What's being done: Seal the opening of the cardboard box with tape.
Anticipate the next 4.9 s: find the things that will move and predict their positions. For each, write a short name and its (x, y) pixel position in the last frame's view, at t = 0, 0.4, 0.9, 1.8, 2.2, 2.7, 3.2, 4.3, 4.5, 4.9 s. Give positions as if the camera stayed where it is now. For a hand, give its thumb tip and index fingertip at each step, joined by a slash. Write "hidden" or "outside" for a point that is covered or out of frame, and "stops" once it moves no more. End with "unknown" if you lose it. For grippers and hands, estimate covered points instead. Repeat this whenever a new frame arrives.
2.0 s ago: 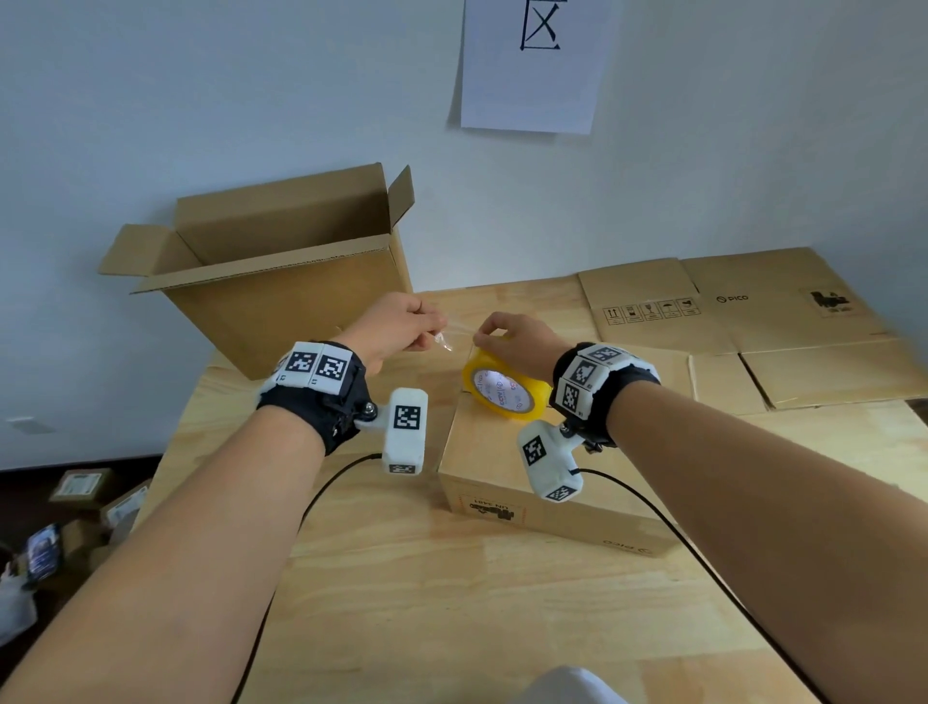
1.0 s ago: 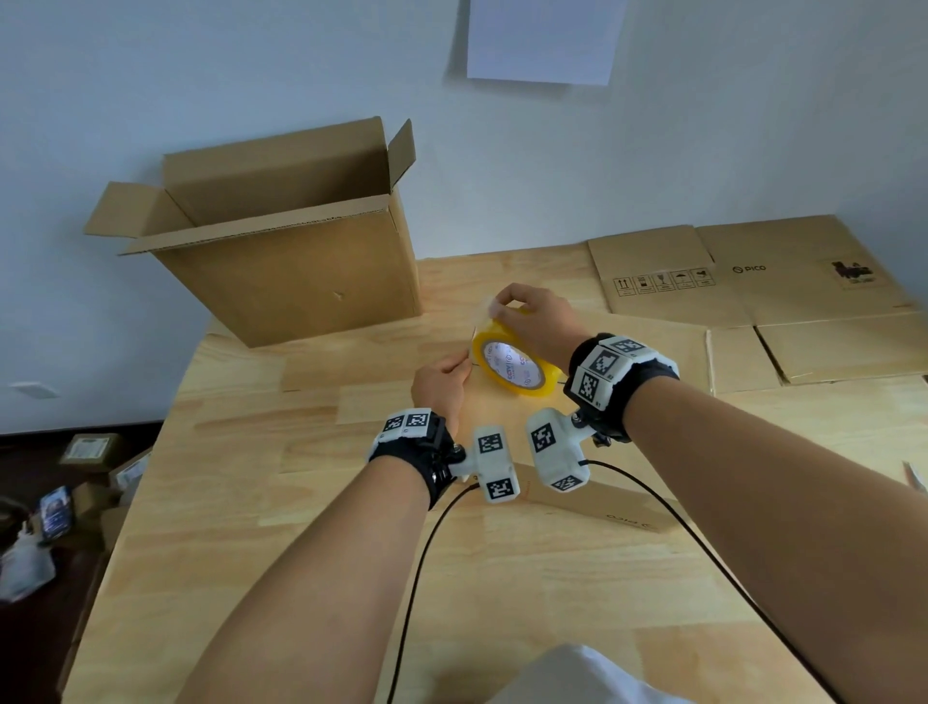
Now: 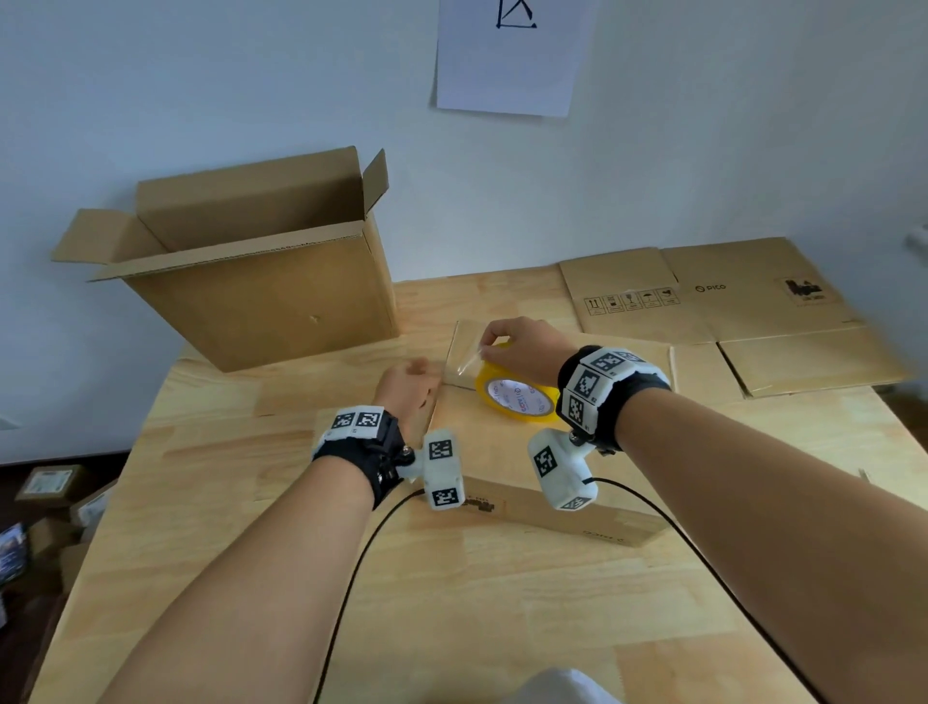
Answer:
yellow tape roll: (519, 392) (518, 392) (512, 394) (518, 389) (532, 392) (508, 394) (499, 391) stops
left hand: (440, 369)/(434, 360) (488, 368)/(469, 341) (452, 353)/(460, 364) (449, 357)/(456, 369) (447, 358)/(451, 369) (425, 355)/(431, 372) (414, 365)/(416, 380) (418, 371)/(425, 376) (424, 370)/(435, 379) (427, 382)/(431, 388)
right hand: (483, 346)/(483, 352) (480, 347)/(481, 355) (479, 350)/(482, 359) (477, 342)/(523, 364) (486, 348)/(530, 366) (480, 362)/(512, 375) (468, 357)/(498, 368) stops

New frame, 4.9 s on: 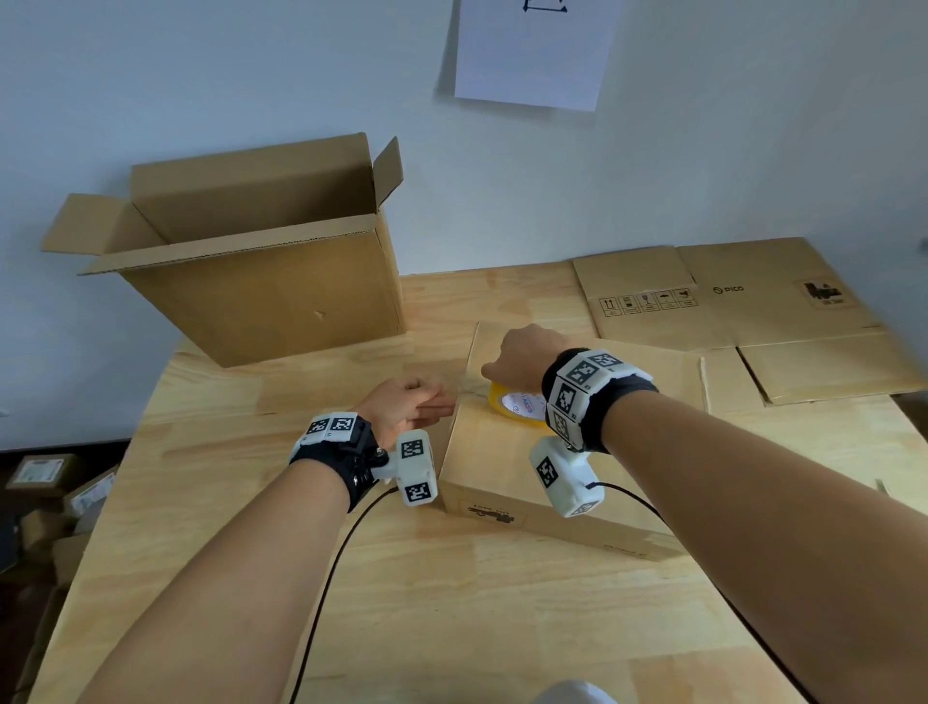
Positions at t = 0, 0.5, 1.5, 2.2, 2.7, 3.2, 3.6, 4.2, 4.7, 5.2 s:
yellow tape roll: (519, 404) (518, 402) (519, 400) (518, 402) (534, 396) (538, 386) (535, 379) (532, 357) stops
left hand: (442, 386)/(446, 393) (453, 390)/(456, 402) (445, 394)/(465, 390) (468, 422)/(482, 394) (467, 419)/(488, 393) (463, 409)/(461, 377) (465, 404)/(464, 373) (467, 376)/(467, 349) (469, 378)/(472, 376) (471, 377)/(475, 371)
right hand: (492, 363)/(518, 375) (489, 363)/(516, 374) (490, 360)/(516, 371) (487, 353)/(517, 370) (503, 351)/(546, 384) (564, 337)/(561, 364) (575, 331)/(570, 363) (613, 361)/(626, 332) (596, 429)/(593, 345) (596, 430)/(586, 358)

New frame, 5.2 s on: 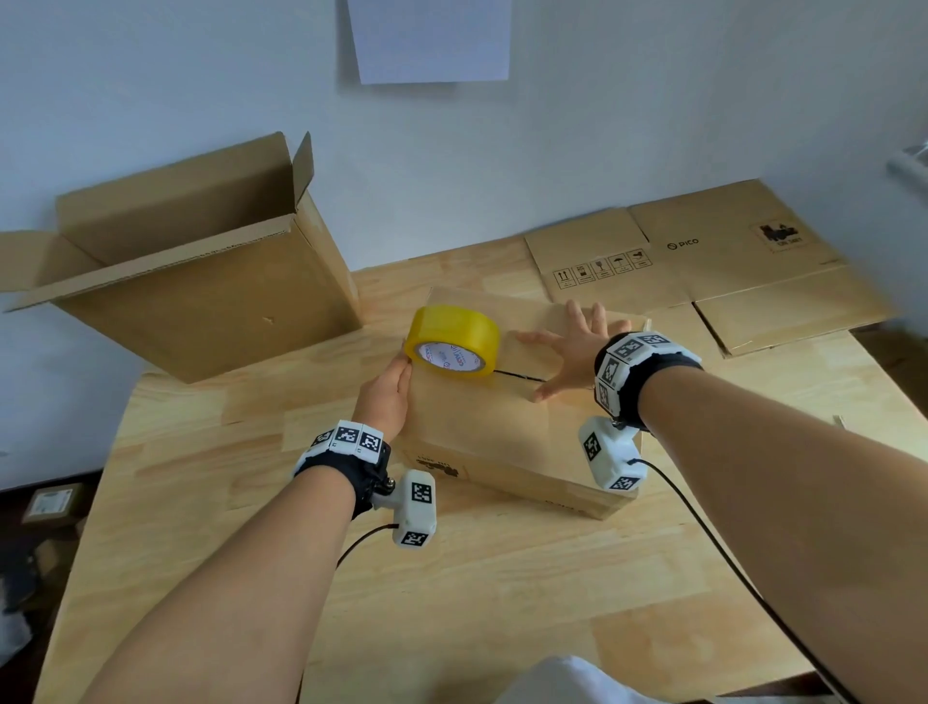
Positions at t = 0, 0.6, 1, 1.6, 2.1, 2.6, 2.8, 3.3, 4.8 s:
yellow tape roll: (452, 341) (452, 341) (452, 341) (452, 341) (447, 343) (475, 351) (496, 357) (520, 363) (534, 386)
left hand: (405, 365)/(414, 358) (407, 367)/(411, 344) (413, 369)/(422, 349) (418, 373)/(425, 373) (416, 374)/(423, 376) (414, 370)/(421, 341) (414, 369)/(422, 342) (416, 370)/(425, 342) (422, 379)/(435, 340)
right hand: (530, 402)/(519, 332) (534, 368)/(521, 336) (535, 368)/(521, 334) (517, 320)/(512, 325) (444, 296)/(463, 322) (451, 306)/(478, 328) (465, 317)/(509, 337) (475, 329)/(522, 340) (537, 345)/(546, 362)

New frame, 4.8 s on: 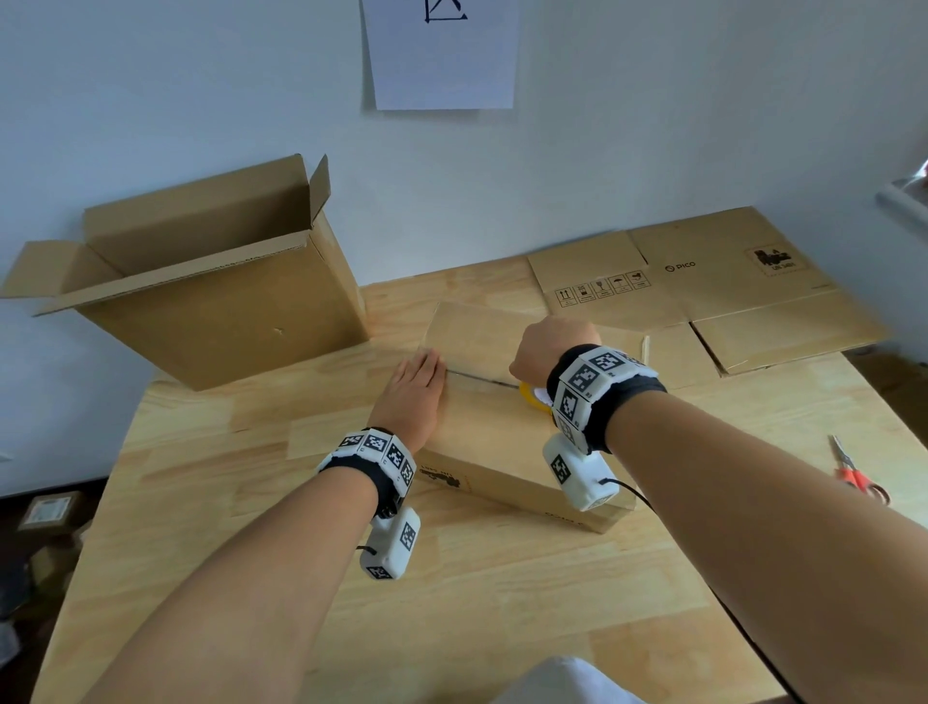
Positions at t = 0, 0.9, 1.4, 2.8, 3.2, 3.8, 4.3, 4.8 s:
yellow tape roll: (535, 396) (535, 397) (535, 394) (512, 360) (510, 359) (506, 351) stops
closed cardboard box: (515, 412) (512, 412) (510, 410) (484, 383) (474, 384) (484, 381) stops
left hand: (427, 388)/(441, 351) (448, 394)/(471, 358) (463, 408)/(476, 378) (417, 366)/(443, 340) (440, 376)/(456, 340) (479, 368)/(460, 347) stops
right hand: (538, 356)/(547, 373) (536, 357)/(545, 373) (537, 355)/(546, 371) (502, 308)/(535, 336) (496, 309)/(524, 343) (552, 299)/(546, 336) (565, 360)/(578, 319) (561, 366)/(579, 322)

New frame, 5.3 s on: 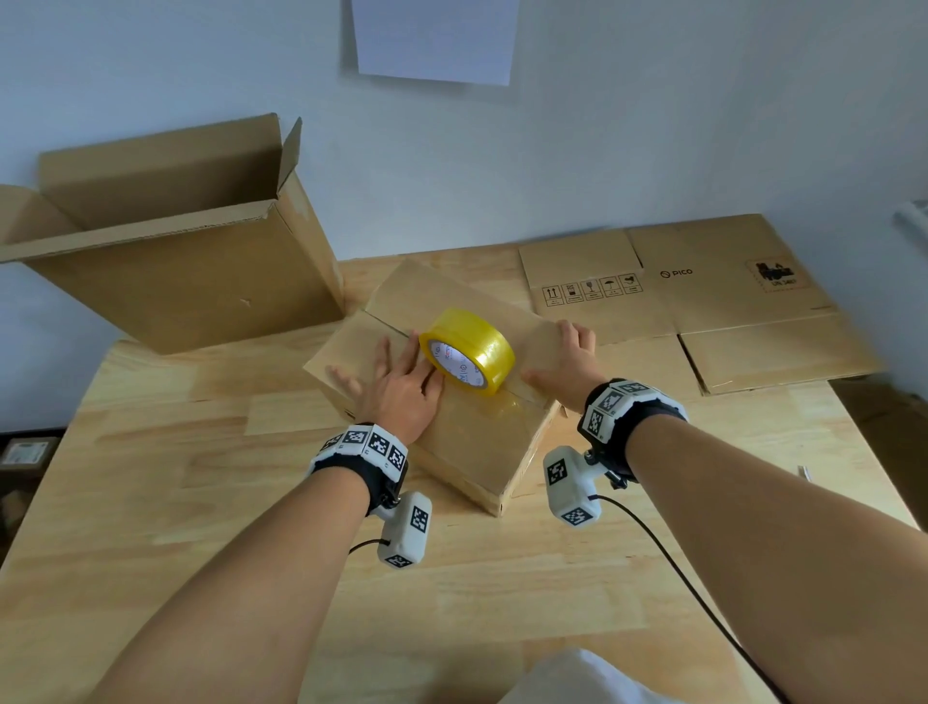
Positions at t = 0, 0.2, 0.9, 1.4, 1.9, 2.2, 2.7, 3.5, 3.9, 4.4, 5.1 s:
yellow tape roll: (468, 351) (468, 351) (463, 351) (483, 368) (562, 400) (570, 418) (598, 457) (599, 451) (581, 467) (584, 461) (596, 455)
right hand: (524, 371)/(550, 330) (525, 373)/(553, 329) (465, 295)/(468, 323) (469, 321)/(503, 358) (518, 350)/(565, 373) (533, 365)/(574, 388) (558, 413)/(580, 348) (559, 406)/(567, 387) (550, 406)/(561, 399) (555, 408)/(561, 386) (560, 405)/(561, 345)

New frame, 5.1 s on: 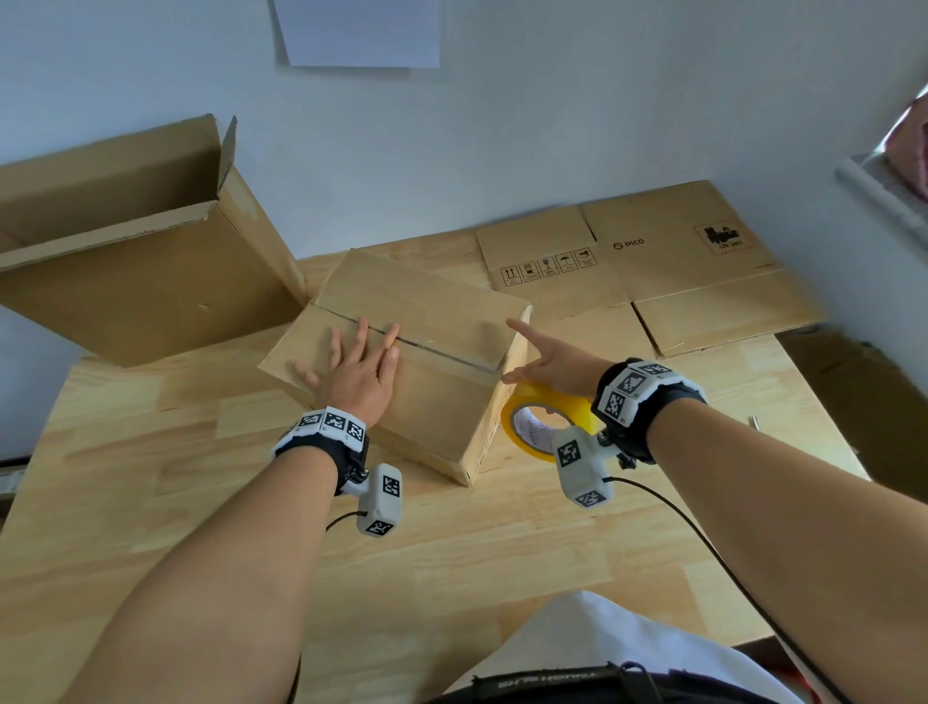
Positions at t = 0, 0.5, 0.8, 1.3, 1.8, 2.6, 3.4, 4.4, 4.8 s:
yellow tape roll: (548, 421) (552, 370) (552, 399) (552, 408) (549, 398) (542, 397) (536, 402) (522, 434) (505, 454)
left hand: (395, 347)/(398, 324) (390, 347)/(397, 324) (386, 349)/(393, 325) (386, 348)/(395, 323) (388, 348)/(396, 323) (388, 346)/(396, 323) (395, 350)/(398, 324) (425, 399)/(441, 363) (416, 399)/(439, 369)
right hand: (507, 376)/(507, 320) (515, 330)/(504, 324) (517, 357)/(513, 347) (517, 371)/(515, 310) (517, 377)/(520, 293) (513, 382)/(514, 297) (506, 379)/(508, 305) (494, 406)/(510, 331) (483, 417)/(512, 349)

